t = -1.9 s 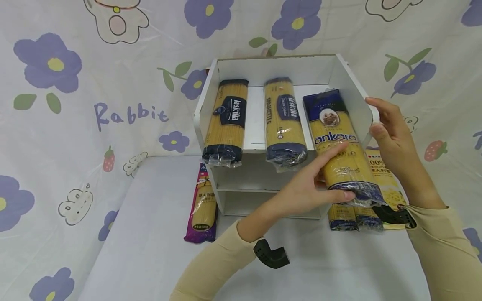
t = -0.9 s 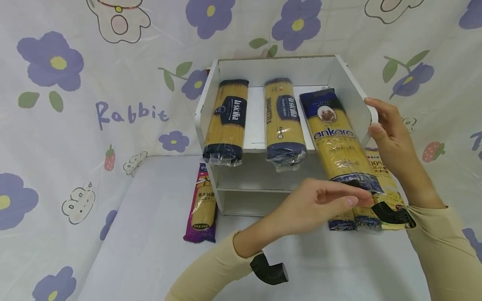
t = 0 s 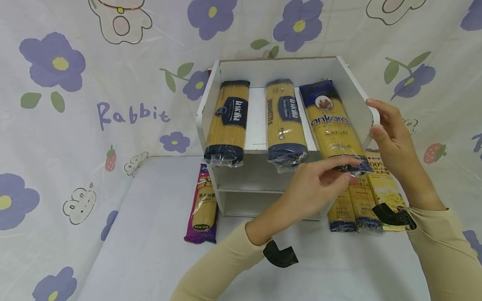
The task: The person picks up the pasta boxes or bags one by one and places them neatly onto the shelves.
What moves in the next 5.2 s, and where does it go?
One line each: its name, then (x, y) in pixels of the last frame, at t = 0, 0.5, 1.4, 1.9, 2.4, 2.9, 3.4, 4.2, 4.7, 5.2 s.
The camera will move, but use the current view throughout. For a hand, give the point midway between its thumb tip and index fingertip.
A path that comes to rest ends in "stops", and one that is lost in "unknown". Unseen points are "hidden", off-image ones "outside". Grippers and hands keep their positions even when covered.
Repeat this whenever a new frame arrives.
left hand: (348, 168) (349, 165) (352, 164) (340, 203) (254, 217) (208, 198) (208, 201) (213, 200) stops

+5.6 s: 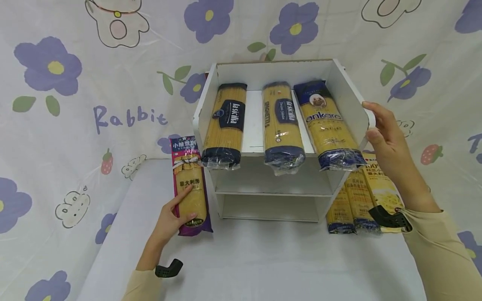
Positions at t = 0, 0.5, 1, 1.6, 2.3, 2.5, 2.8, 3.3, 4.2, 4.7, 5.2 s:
pink and purple spaghetti bag: (189, 182) (176, 165) (171, 160) (179, 161) (239, 176) (249, 185) (256, 196) (259, 209) (243, 189) (233, 185) (233, 182)
left hand: (202, 195) (193, 186) (190, 188) (193, 192) (218, 202) (223, 203) (227, 206) (232, 215) (240, 208) (236, 199) (238, 201)

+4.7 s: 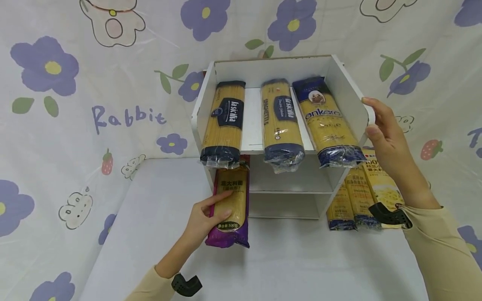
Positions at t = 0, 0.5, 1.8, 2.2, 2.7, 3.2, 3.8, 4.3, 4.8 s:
pink and purple spaghetti bag: (233, 184) (233, 181) (233, 177) (234, 172) stops
left hand: (236, 198) (238, 199) (247, 233) (247, 221) (244, 214) (244, 208) (242, 212) (196, 149) (205, 119)

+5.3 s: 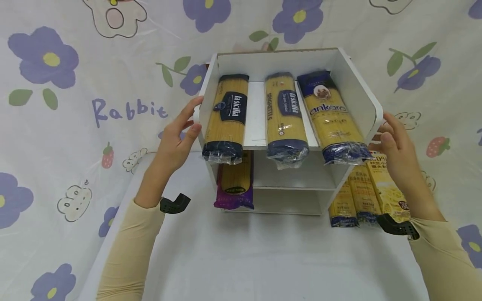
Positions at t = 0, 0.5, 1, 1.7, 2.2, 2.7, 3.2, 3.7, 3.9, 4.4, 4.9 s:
navy and yellow Moli Pasta spaghetti bag: (343, 195) (343, 195) (341, 195) (346, 195) (350, 190) (352, 188) (354, 182) (378, 156) (392, 144) (420, 129) (417, 129)
right hand: (371, 126) (338, 186) (330, 189) (338, 187) (337, 185) (340, 193) (345, 190) (366, 174) (375, 170) (392, 165) (385, 175)

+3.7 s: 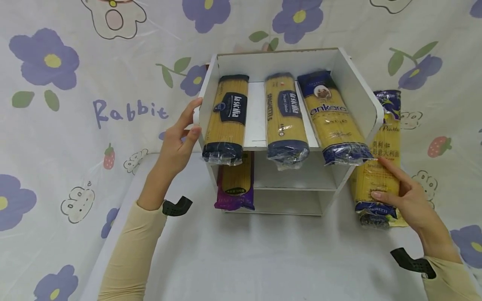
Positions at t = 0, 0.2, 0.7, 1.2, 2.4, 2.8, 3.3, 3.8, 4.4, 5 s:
navy and yellow Moli Pasta spaghetti bag: (378, 156) (392, 145) (419, 131) (413, 130) (261, 204) (263, 212) (274, 202) (275, 193) (282, 181) (279, 177)
right hand: (367, 175) (376, 170) (393, 166) (385, 176) (294, 218) (291, 224) (291, 216) (282, 211) (279, 196) (278, 193)

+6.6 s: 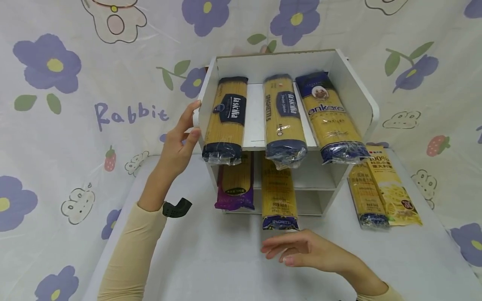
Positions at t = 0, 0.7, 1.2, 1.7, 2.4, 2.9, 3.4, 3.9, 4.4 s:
right hand: (276, 236) (265, 219) (267, 208) (303, 226) (368, 197) (357, 194) (351, 191) stops

